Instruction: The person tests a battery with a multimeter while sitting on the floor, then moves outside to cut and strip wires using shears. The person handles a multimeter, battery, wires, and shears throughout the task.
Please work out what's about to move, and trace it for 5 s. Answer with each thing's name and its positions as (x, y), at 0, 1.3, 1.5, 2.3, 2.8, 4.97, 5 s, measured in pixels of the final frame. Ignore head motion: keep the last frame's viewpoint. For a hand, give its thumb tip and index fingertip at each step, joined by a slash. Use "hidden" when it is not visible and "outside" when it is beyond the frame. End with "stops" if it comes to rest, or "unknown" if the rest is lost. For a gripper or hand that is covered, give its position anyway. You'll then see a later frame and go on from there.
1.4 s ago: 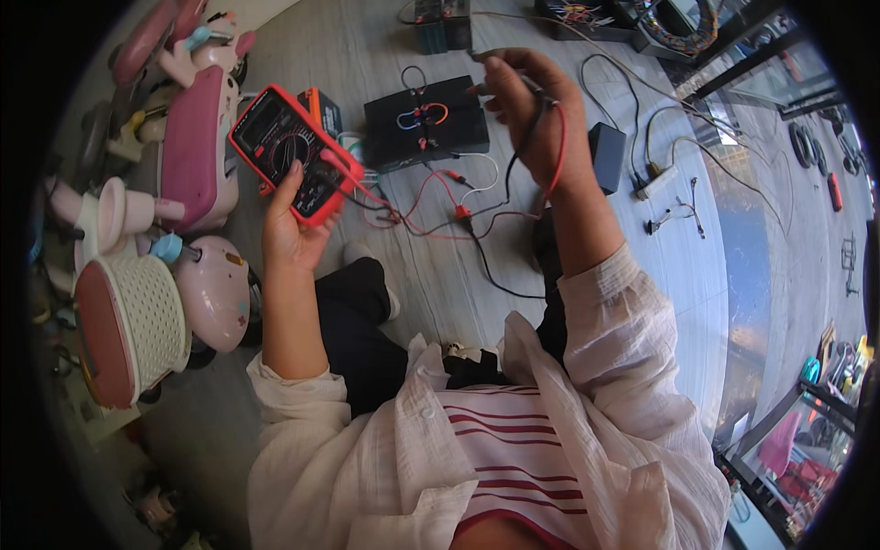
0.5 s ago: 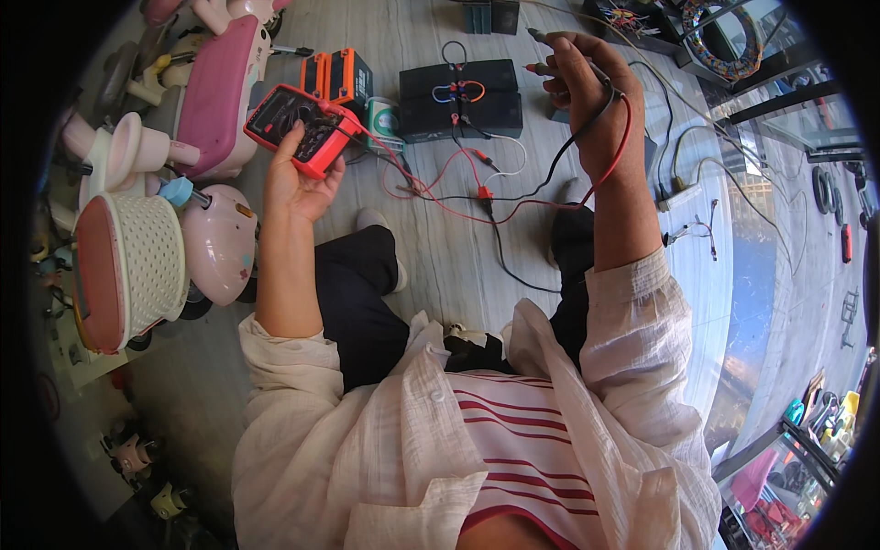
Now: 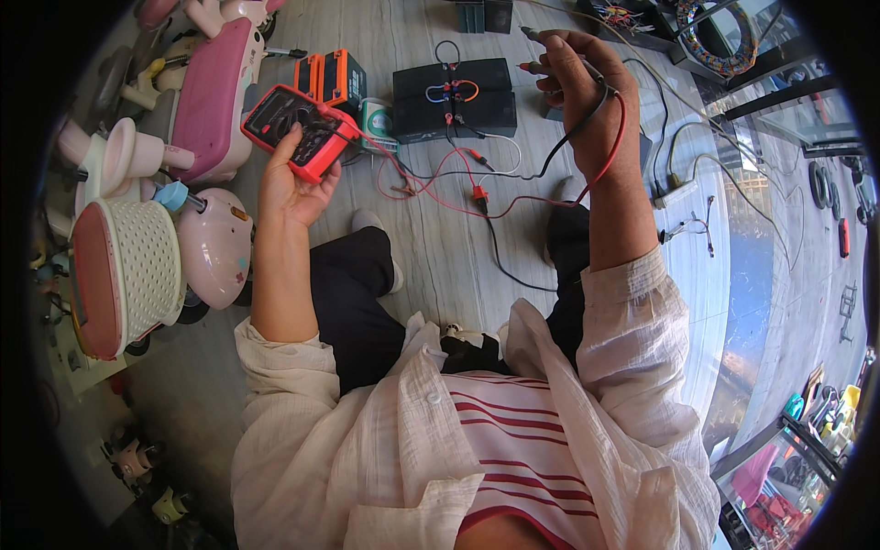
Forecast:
red and black test probes: (568, 62) (557, 64) (562, 67) (549, 67) (547, 69) (530, 70) (530, 70)
right hand: (552, 43)/(547, 37) (529, 49)/(528, 47) (532, 49)/(533, 49) (522, 56)/(525, 54) (521, 56)/(524, 56) stops

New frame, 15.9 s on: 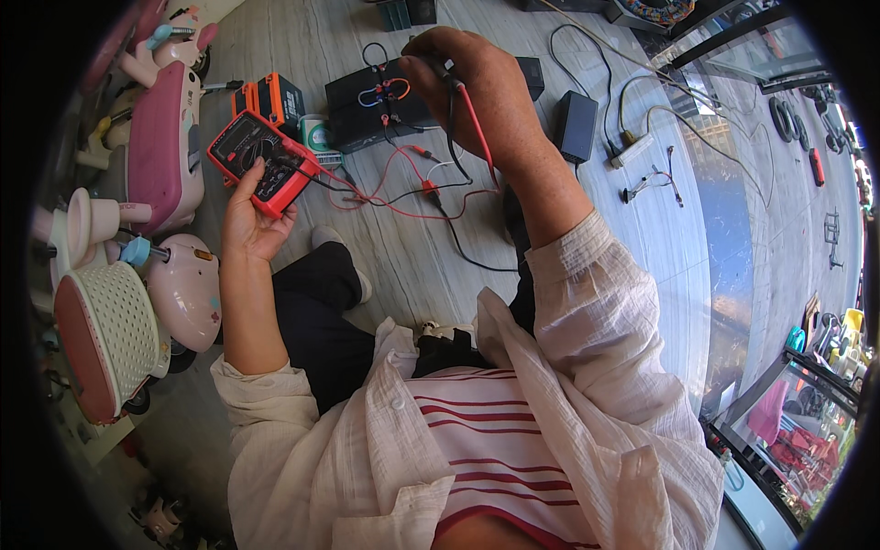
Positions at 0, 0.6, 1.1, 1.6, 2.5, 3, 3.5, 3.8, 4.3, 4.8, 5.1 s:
red digital multimeter: (263, 164) (263, 164) (264, 164) (263, 164) (264, 163) (265, 162) (266, 162) (274, 160) (193, 203) (299, 245) (134, 244)
red and black test probes: (440, 69) (438, 69) (437, 71) (434, 75) (431, 78) (433, 80) (431, 82) (413, 127) (363, 135) (341, 151) (304, 172)
right hand: (411, 69)/(415, 55) (411, 69)/(416, 57) (411, 70)/(415, 57) (408, 74)/(412, 61) (404, 78)/(409, 66) (407, 79)/(411, 67) (406, 80)/(410, 68) (412, 141)/(413, 133) (358, 158)/(368, 143) (349, 178)/(348, 157) (390, 153)/(404, 126)

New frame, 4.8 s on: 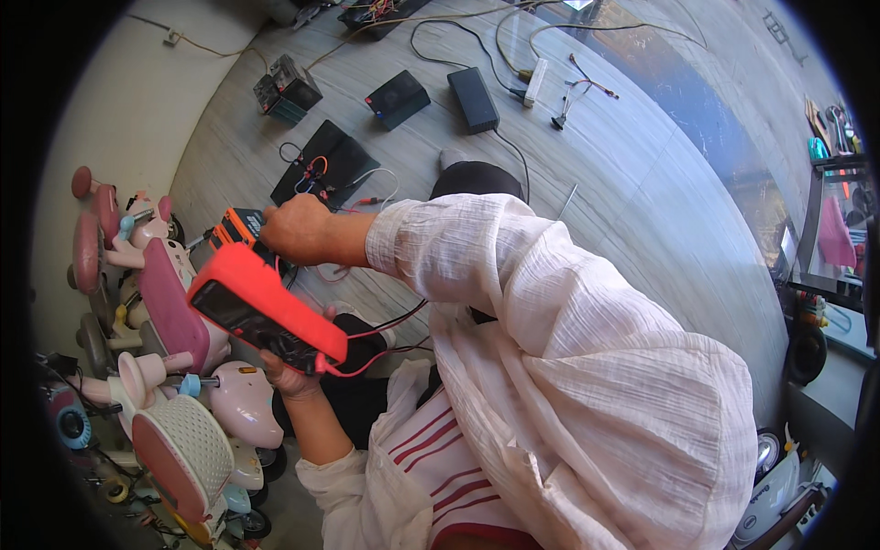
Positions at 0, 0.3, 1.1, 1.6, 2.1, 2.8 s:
red digital multimeter: (265, 309) (158, 342) (317, 301) (358, 333) hidden hidden
red and black test probes: (268, 236) (228, 259) (330, 291) (356, 298) hidden hidden
yellow and black screwdriver: (565, 206) (565, 206) (565, 206) (565, 206) (565, 206) (545, 216)
left hand: (257, 359)/(277, 296) (172, 404)/(170, 342) (310, 304)/(319, 300) (363, 348)/(366, 332) (381, 336)/(385, 326) (394, 311)/(398, 311)
right hand: (287, 250)/(281, 237) (296, 218)/(297, 195) (550, 141)/(547, 140) (579, 193)/(575, 199) (534, 267)/(539, 264) (535, 232)/(543, 229)

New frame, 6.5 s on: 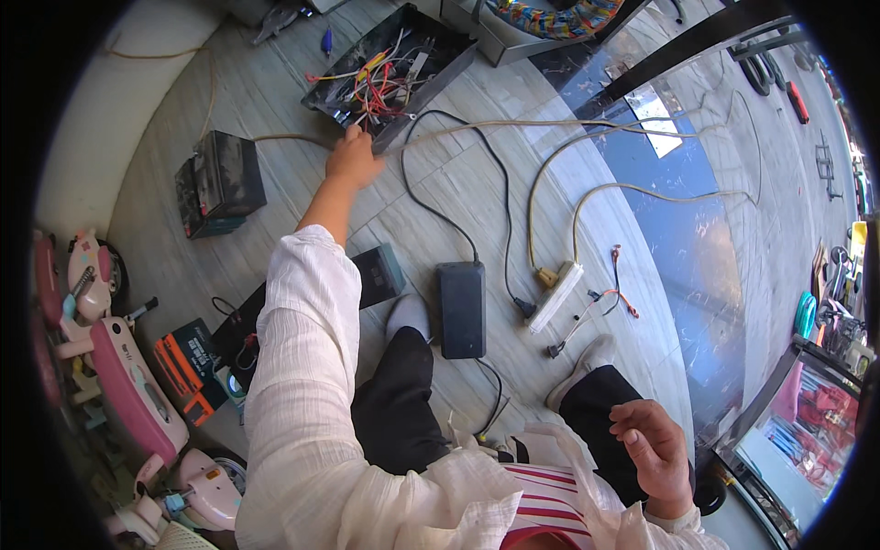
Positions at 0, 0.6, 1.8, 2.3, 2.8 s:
black box of wires: (390, 78) (387, 119) stops
red wire with black connector: (380, 102) (380, 102) (366, 155) (337, 155) (344, 151)
left hand: (376, 161)/(365, 144) (389, 204)/(378, 198) (352, 156)/(350, 150) (318, 157)/(321, 154) (325, 151)/(330, 145)

